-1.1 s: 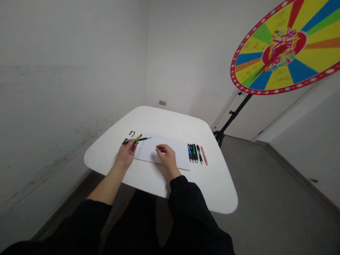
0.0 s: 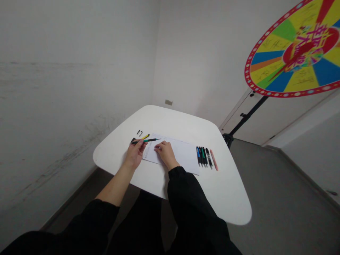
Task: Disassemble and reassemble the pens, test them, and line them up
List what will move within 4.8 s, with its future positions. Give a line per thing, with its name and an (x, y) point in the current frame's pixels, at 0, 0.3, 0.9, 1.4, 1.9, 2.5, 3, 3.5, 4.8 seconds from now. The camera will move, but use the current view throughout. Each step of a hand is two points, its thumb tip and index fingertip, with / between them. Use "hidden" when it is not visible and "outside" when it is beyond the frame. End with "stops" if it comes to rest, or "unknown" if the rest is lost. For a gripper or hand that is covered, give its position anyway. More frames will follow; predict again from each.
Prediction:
black pen grip: (153, 140) (153, 140) (153, 140) (153, 141) (153, 140) (156, 142) (158, 145) (157, 148) (150, 145)
left hand: (144, 139)/(141, 140) (144, 139)/(141, 140) (144, 139)/(141, 140) (145, 139)/(141, 140) (145, 139)/(141, 140) (147, 142)/(144, 141) (150, 144)/(145, 139) (154, 148)/(152, 146) (151, 146)/(146, 144)
right hand: (155, 149)/(154, 148) (155, 149)/(155, 147) (159, 145)/(156, 145) (160, 144)/(157, 145) (162, 143)/(159, 145) (173, 144)/(169, 144) (165, 148)/(164, 146) (163, 151)/(161, 152) (169, 149)/(164, 147)

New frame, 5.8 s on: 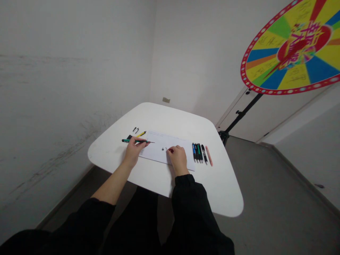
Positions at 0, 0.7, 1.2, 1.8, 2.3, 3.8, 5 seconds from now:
green pen barrel: (133, 141) (134, 141) (137, 141) (136, 142) (136, 141) (142, 144) (147, 147)
black pen grip: (146, 142) (146, 142) (150, 145) (147, 144) (148, 144) (152, 147) (159, 153)
thin ink refill: hidden hidden (157, 146) (163, 147) (177, 151) (171, 152) hidden
left hand: (147, 142)/(141, 141) (147, 142)/(142, 141) (152, 145)/(147, 143) (150, 144)/(145, 142) (150, 144)/(145, 142) (154, 148)/(151, 143) (157, 151)/(158, 143)
right hand: (169, 150)/(167, 152) (168, 148)/(168, 149) (159, 149)/(157, 148) (173, 149)/(170, 150) (181, 155)/(180, 158) (169, 157)/(167, 155) (158, 154)/(156, 152)

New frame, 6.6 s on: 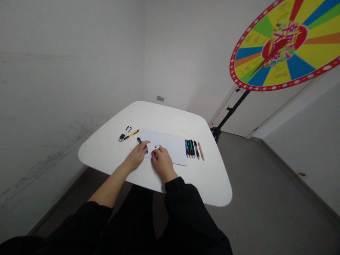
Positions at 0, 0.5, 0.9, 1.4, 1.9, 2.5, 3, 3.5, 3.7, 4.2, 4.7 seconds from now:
left hand: (146, 149)/(150, 143) (146, 150)/(150, 143) (148, 151)/(153, 146) (147, 151)/(152, 143) (146, 148)/(147, 140) (143, 145)/(142, 137) (144, 145)/(143, 138) (145, 145)/(144, 138) (145, 145)/(144, 138) (145, 145)/(144, 138) (147, 147)/(146, 140)
right hand: (154, 154)/(151, 154) (151, 155)/(150, 154) (151, 155)/(150, 154) (151, 155)/(150, 154) (152, 153)/(151, 154) (164, 147)/(162, 146) (169, 148)/(167, 149) (167, 148)/(167, 150) (167, 147)/(167, 150) (170, 145)/(167, 149) (152, 151)/(152, 150)

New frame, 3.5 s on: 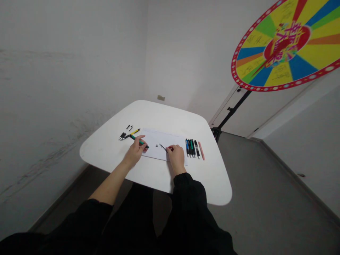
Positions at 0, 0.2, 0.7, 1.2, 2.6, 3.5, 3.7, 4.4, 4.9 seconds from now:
black pen grip: (146, 146) (147, 146) (146, 146) (151, 147) (172, 148) stops
right hand: (168, 147)/(168, 149) (167, 147)/(168, 149) (171, 144)/(168, 148) (153, 150)/(152, 149) (174, 149)/(173, 149) stops

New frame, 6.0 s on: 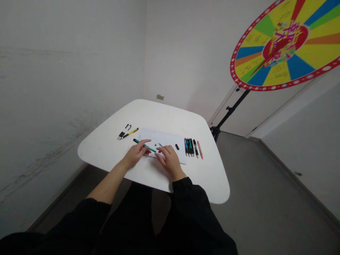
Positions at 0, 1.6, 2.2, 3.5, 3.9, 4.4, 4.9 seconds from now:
green pen barrel: (145, 146) hidden (180, 147) (174, 148) (174, 148) (174, 148) (172, 144)
left hand: (149, 147)/(151, 141) (146, 146)/(147, 137) (147, 146)/(148, 138) (143, 144)/(145, 140) (142, 144)/(145, 143) (141, 144)/(143, 140) (141, 144)/(144, 140)

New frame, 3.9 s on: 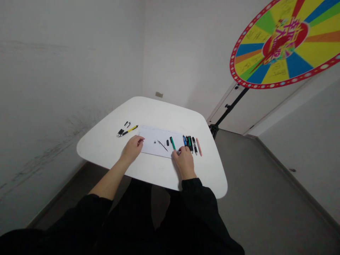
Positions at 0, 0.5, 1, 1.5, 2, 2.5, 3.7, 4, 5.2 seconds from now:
green pen barrel: (173, 145) (174, 145) (171, 141) (158, 148) (157, 146) (157, 146) (156, 146) (155, 147) (153, 142)
black pen grip: (168, 142) (168, 142) (168, 142) (168, 142) (173, 143) (175, 143) (169, 147) (167, 148) (164, 142)
left hand: (142, 141)/(145, 140) (140, 141)/(143, 137) (140, 141)/(143, 137) (150, 149)/(152, 142) (149, 147)/(150, 146) (149, 147)/(150, 146) (148, 145)/(150, 145) (149, 147)/(151, 146) (147, 142)/(149, 142)
right hand: (176, 151)/(178, 152) (177, 151)/(177, 153) (177, 148)/(176, 149) (169, 150)/(167, 150) (174, 147)/(171, 142) (173, 149)/(171, 146) (172, 148)/(170, 147) (167, 150)/(166, 149) (167, 147)/(163, 145)

